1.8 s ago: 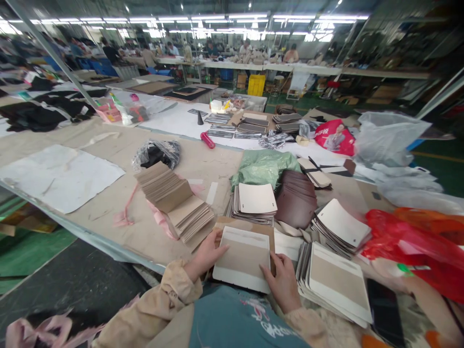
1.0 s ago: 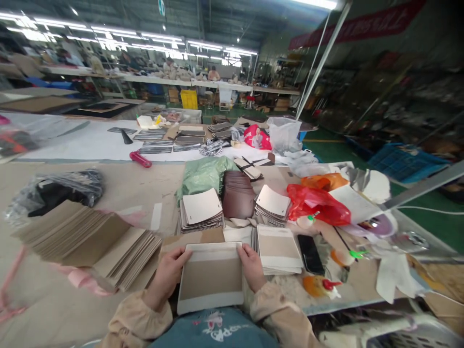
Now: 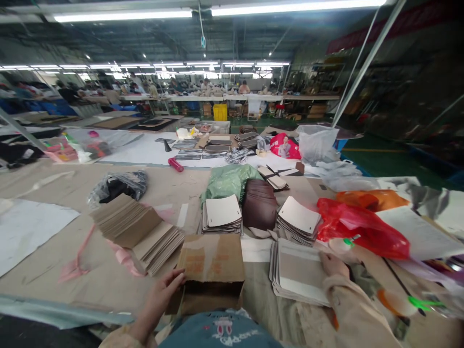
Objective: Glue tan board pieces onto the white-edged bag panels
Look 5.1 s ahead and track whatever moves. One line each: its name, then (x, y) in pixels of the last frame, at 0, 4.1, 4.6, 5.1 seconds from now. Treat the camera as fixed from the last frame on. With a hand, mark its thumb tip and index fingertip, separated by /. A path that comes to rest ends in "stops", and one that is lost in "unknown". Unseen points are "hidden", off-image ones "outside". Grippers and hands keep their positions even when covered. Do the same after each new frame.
white-edged panel with tan board and white strip: (302, 272) (291, 266) stops
amber glue bottle with red nozzle: (333, 318) hidden (205, 256) (196, 250)
left hand: (183, 273)/(184, 271) (190, 275)/(193, 266) (188, 277)/(197, 273) (189, 277)/(197, 272)

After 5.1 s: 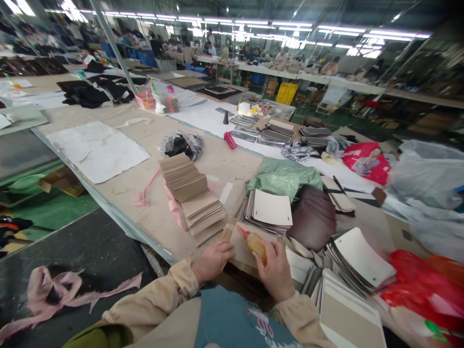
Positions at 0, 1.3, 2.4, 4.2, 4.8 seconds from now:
amber glue bottle with red nozzle: (256, 246) (272, 250) (304, 272) (310, 285) (316, 302)
right hand: (257, 253)/(260, 241) (271, 259)/(277, 249) (302, 275)/(312, 270) (308, 287)/(314, 277) (311, 303)/(314, 289)

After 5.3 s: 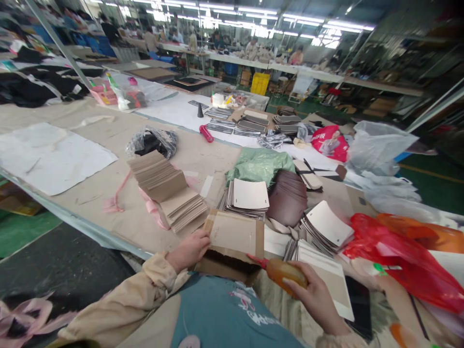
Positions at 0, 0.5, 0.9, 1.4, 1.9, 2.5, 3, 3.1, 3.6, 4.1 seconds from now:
amber glue bottle with red nozzle: (285, 275) (396, 332) outside outside hidden hidden hidden hidden hidden hidden
tan board piece: (233, 233) (237, 234) (239, 235) (238, 235) (222, 224) (179, 222) (171, 204) (177, 206) (186, 219) (222, 217)
white bag panel: (250, 194) (250, 194) (250, 194) (250, 194) (250, 194) (251, 195) (294, 207) (268, 241) (230, 249) (230, 249)
left hand: (211, 246)/(210, 250) (224, 250)/(240, 218) (223, 247)/(240, 221) (225, 252)/(244, 219) (209, 247)/(221, 206) (171, 245)/(170, 210) (174, 225)/(155, 193) (179, 225)/(162, 193) (185, 237)/(175, 195) unknown
right hand: (287, 279)/(289, 265) (407, 343)/(374, 304) (363, 347)/(375, 343) unknown

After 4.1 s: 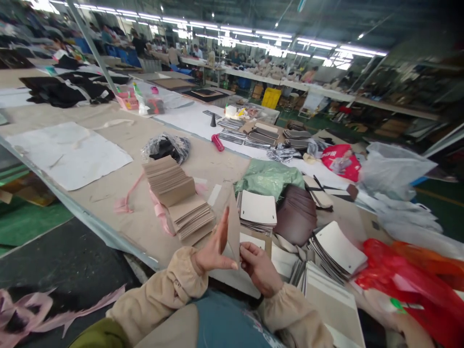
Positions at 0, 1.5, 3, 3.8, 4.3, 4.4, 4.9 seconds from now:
tan board piece: (232, 230) (238, 254) (238, 254) (238, 254) (239, 255) (238, 255) (235, 251)
right hand: (240, 248)/(239, 251) (262, 263)/(264, 260) (260, 261)/(264, 264) (260, 261)/(263, 264) (260, 261)/(265, 263) (260, 261)/(266, 263) (228, 266)/(231, 242)

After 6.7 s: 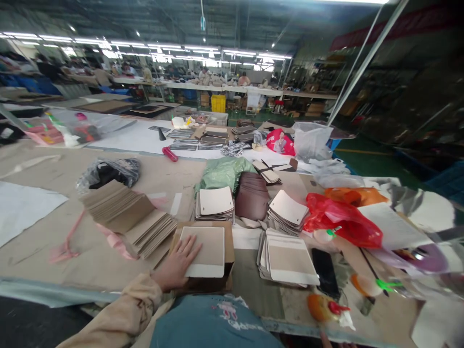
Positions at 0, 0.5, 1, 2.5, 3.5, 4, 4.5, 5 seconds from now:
amber glue bottle with red nozzle: (323, 307) hidden hidden (232, 243) (220, 216) (322, 293) (315, 302) (313, 300)

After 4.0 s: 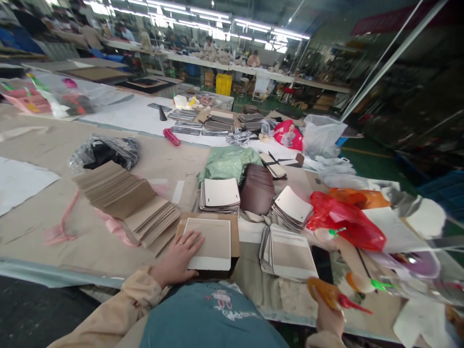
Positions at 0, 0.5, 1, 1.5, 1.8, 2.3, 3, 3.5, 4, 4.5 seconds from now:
amber glue bottle with red nozzle: (328, 294) (318, 300) (316, 298) hidden hidden hidden hidden hidden hidden hidden
white strip: hidden hidden hidden (247, 227) (252, 216) (223, 248) (209, 251) (210, 226) (209, 225) (204, 224)
left hand: (195, 273)/(205, 239) (201, 270)/(206, 239) (201, 268)/(206, 240) (201, 269)/(205, 239) (198, 267)/(204, 240) (210, 254)/(213, 235) (192, 240)/(192, 242) (196, 224)/(195, 219) (194, 223)/(194, 212) (192, 250)/(195, 239)
right hand: (316, 291)/(323, 299) (305, 301)/(312, 315) (251, 236)/(252, 233) (248, 229)/(251, 230) (257, 222)/(259, 226) (235, 253)/(242, 258) (215, 247)/(214, 244) (224, 224)/(225, 217) (223, 223)/(226, 215) (203, 244)/(203, 226)

